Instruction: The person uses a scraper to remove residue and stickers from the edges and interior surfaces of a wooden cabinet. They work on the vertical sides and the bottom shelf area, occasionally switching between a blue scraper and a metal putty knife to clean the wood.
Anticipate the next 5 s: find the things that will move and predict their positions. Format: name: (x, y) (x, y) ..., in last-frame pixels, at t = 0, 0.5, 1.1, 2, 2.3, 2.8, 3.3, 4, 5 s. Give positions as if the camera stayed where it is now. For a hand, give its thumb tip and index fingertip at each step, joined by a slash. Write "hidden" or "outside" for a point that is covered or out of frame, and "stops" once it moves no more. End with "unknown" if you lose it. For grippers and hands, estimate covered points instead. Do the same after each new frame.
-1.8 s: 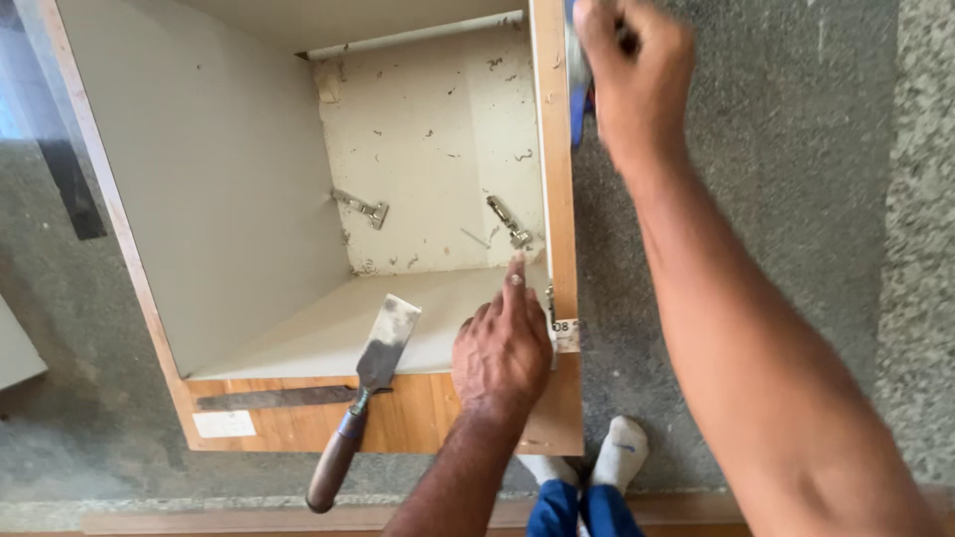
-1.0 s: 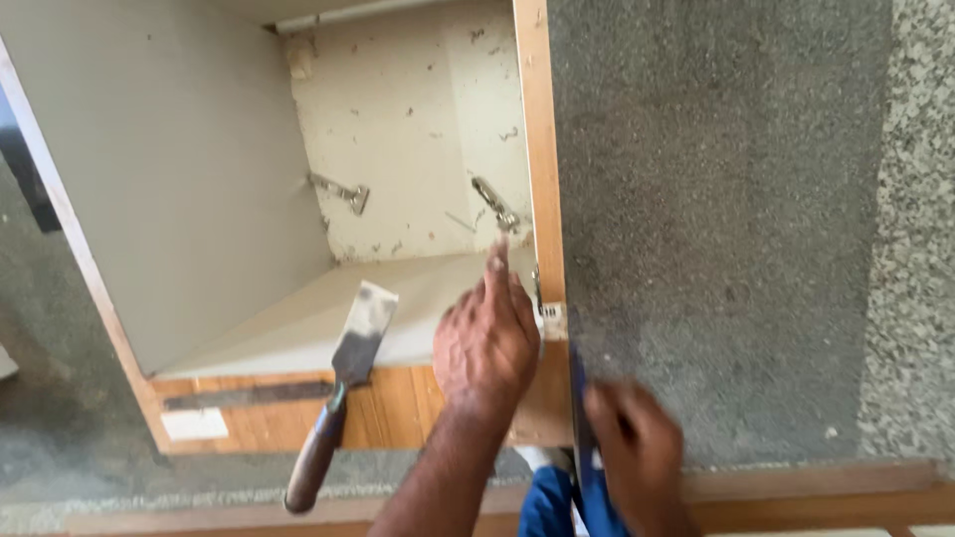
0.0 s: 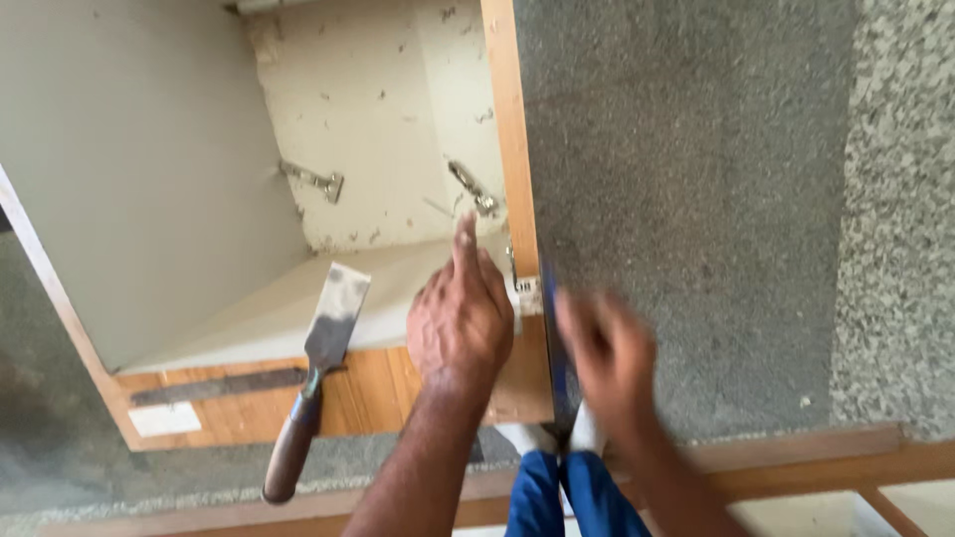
blue hand plane (scraper) with red cap: (557, 343) (556, 213) (586, 410) (544, 265) (575, 439) (566, 402) (560, 314) (547, 74) (552, 187)
left hand: (489, 257)/(467, 216) (501, 254)/(473, 208) (538, 351)/(506, 294) (488, 284)/(473, 245) (493, 284)/(477, 243) (492, 282)/(474, 237) (496, 290)/(474, 227) stops
right hand: (569, 292)/(571, 314) (566, 177)/(563, 195) (599, 394)/(589, 382) (561, 276)/(573, 302) (575, 391)/(574, 386) (571, 368)/(570, 373) (570, 283)/(581, 309) (553, 84)/(560, 130) (565, 187)/(571, 219)

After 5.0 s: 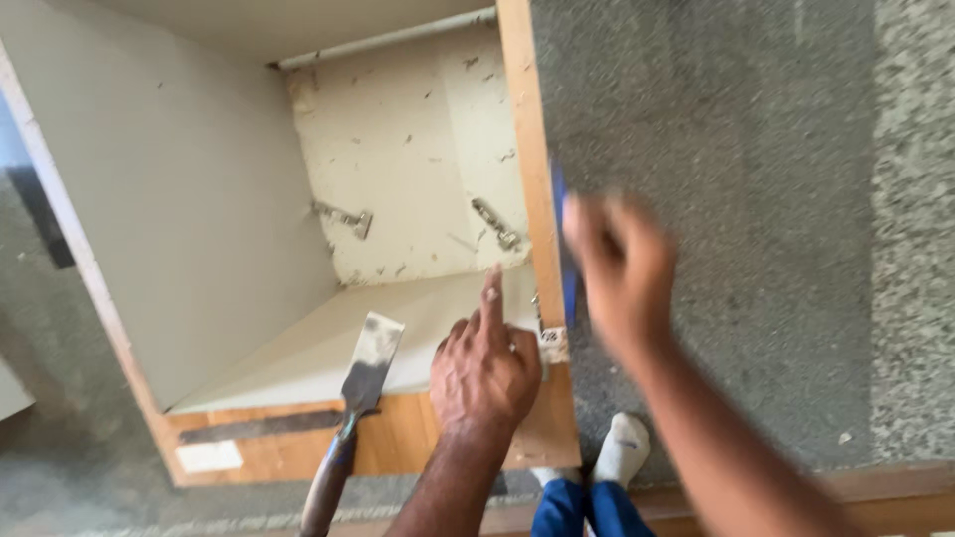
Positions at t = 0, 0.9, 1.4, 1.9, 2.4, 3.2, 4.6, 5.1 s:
blue hand plane (scraper) with red cap: (564, 242) (560, 233) (559, 207) (674, 472) (632, 475) (584, 430) (589, 481) (642, 428)
left hand: (512, 331)/(484, 271) (508, 328)/(484, 268) (506, 335)/(478, 273) (586, 418)/(584, 363) (577, 495)/(565, 492) (502, 339)/(488, 309) (499, 333)/(482, 285) (538, 356)/(506, 304)
right hand: (576, 243)/(583, 272) (577, 237)/(583, 267) (578, 201)/(573, 215) (701, 435)/(680, 440) (649, 450)/(631, 449) (592, 431)/(594, 435) (583, 423)/(588, 432) (665, 401)/(651, 420)

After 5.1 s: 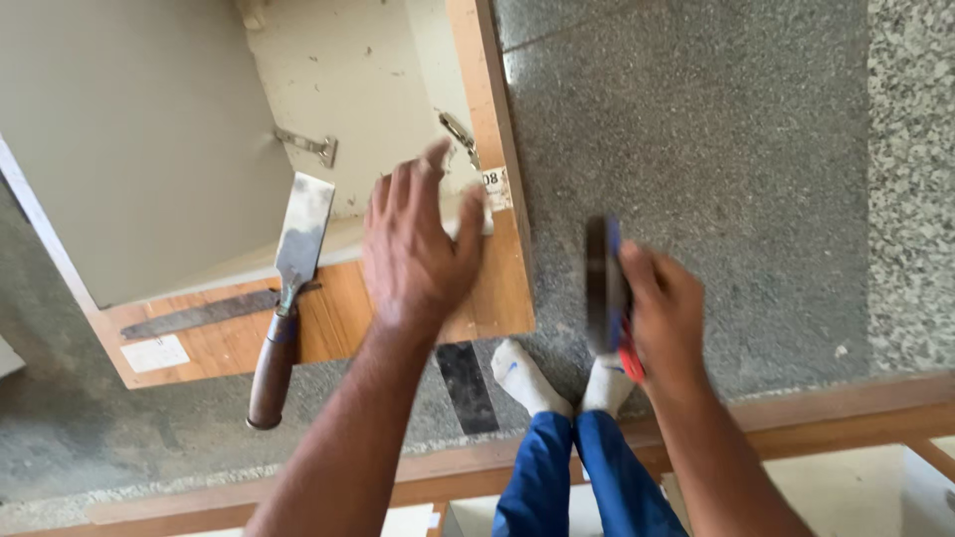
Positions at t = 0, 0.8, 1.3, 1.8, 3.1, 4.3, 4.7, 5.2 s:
blue hand plane (scraper) with red cap: (606, 289) (541, 328) (546, 301) (537, 277) (583, 329) outside (497, 72) (488, 46)
left hand: (480, 195)/(442, 138) (446, 151)/(433, 138) (452, 166)/(435, 129) (451, 169)/(432, 126) (513, 183)/(455, 146) (466, 160)/(468, 165) stops
right hand: (628, 255)/(616, 281) (553, 307)/(549, 297) (532, 248)/(537, 259) (532, 220)/(535, 224) (590, 293)/(579, 312) outside/(501, 8) (491, 10)/(510, 61) outside/(500, 28)

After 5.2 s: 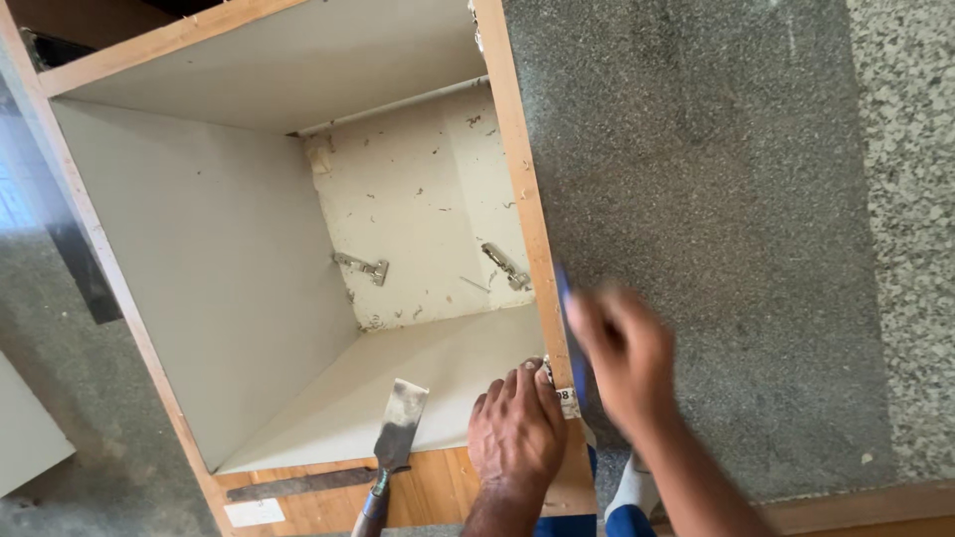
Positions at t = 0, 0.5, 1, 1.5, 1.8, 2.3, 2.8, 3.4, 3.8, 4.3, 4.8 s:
blue hand plane (scraper) with red cap: (571, 331) (594, 412) (649, 382) outside outside (525, 503) (568, 431) (591, 249) (601, 119) outside outside
left hand: (541, 375)/(533, 368) (542, 378)/(534, 369) (563, 397)/(538, 344) (587, 530)/(599, 483) outside (511, 478)/(514, 465) (560, 432)/(539, 416) (607, 233)/(564, 253) (602, 94)/(557, 148) outside outside
right hand: (568, 284)/(578, 309) (581, 348)/(592, 371) (656, 346)/(643, 358) outside (729, 522)/outside (596, 415)/(593, 388) (539, 249)/(528, 258) outside outside outside outside

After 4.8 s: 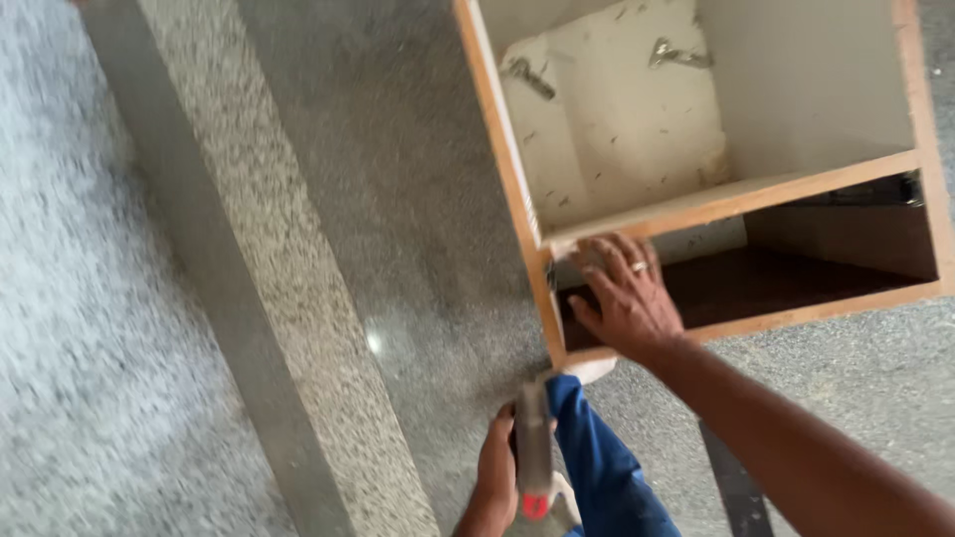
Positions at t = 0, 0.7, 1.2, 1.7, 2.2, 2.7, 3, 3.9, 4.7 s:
blue hand plane (scraper) with red cap: (533, 445) (541, 374) (538, 370) (506, 291) (505, 276) (499, 270) (547, 376) (542, 380) (508, 287)
left hand: (510, 414)/(531, 405) (531, 375)/(526, 354) (528, 348)/(526, 337) (504, 290)/(509, 290) (499, 269)/(502, 270) (496, 265)/(497, 262) (536, 357)/(531, 351) (534, 350)/(528, 340) (503, 282)/(498, 276)
right hand: (576, 298)/(583, 257) (551, 300)/(566, 295) (558, 288)/(575, 302) stops

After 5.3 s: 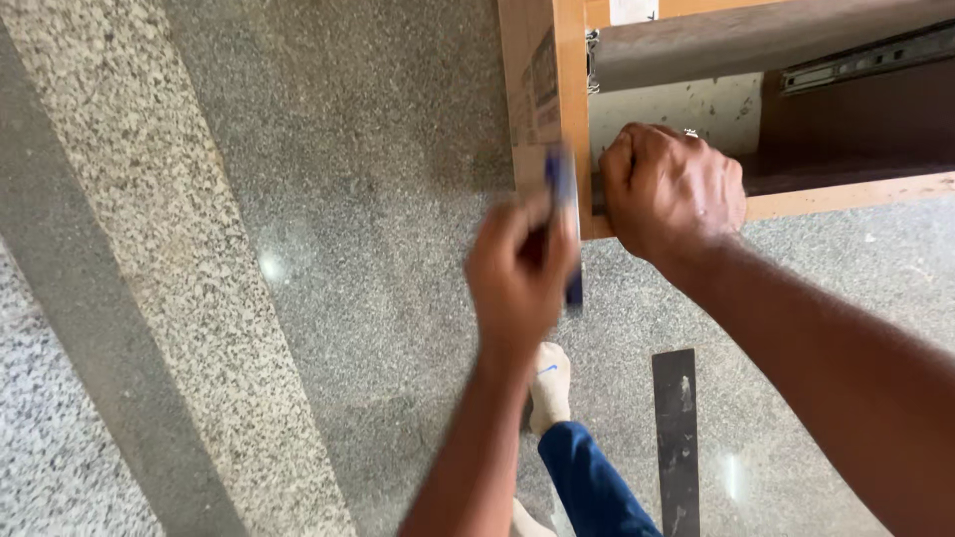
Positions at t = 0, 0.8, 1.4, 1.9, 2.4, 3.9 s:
blue hand plane (scraper) with red cap: (566, 227) outside outside (504, 329) (559, 234) outside
left hand: (566, 197)/(555, 182) outside outside (495, 305)/(497, 296) (556, 224)/(545, 194) outside
right hand: (616, 147)/(623, 186) (614, 155)/(617, 182) (618, 143)/(618, 172) (590, 278)/(550, 219) (591, 93)/(609, 32) (580, 90)/(598, 33)

